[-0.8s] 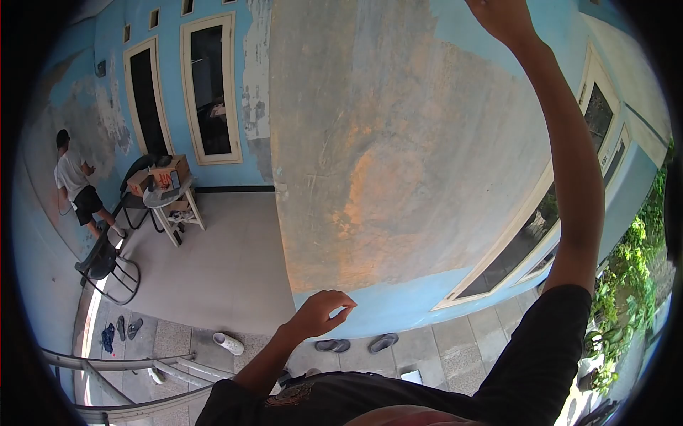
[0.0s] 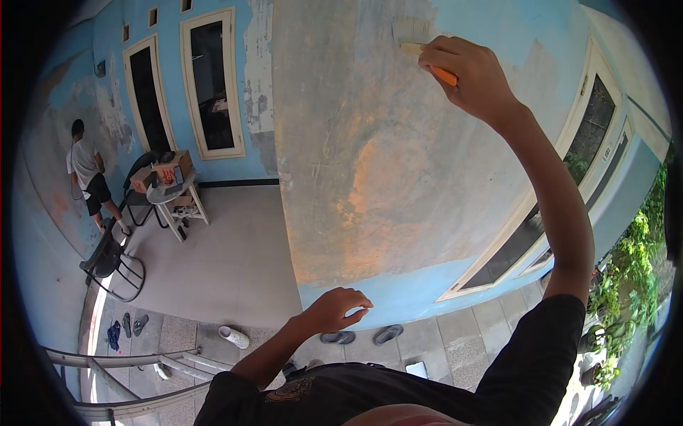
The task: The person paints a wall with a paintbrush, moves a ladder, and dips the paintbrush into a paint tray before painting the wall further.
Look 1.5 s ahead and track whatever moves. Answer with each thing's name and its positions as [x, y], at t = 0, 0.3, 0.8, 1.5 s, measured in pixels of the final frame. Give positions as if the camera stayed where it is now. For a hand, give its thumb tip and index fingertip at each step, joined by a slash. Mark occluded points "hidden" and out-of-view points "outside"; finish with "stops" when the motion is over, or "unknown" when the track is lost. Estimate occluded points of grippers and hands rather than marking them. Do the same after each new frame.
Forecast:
right hand: [434, 58]/[431, 54] outside [440, 35]/[436, 29] [447, 51]/[440, 48]

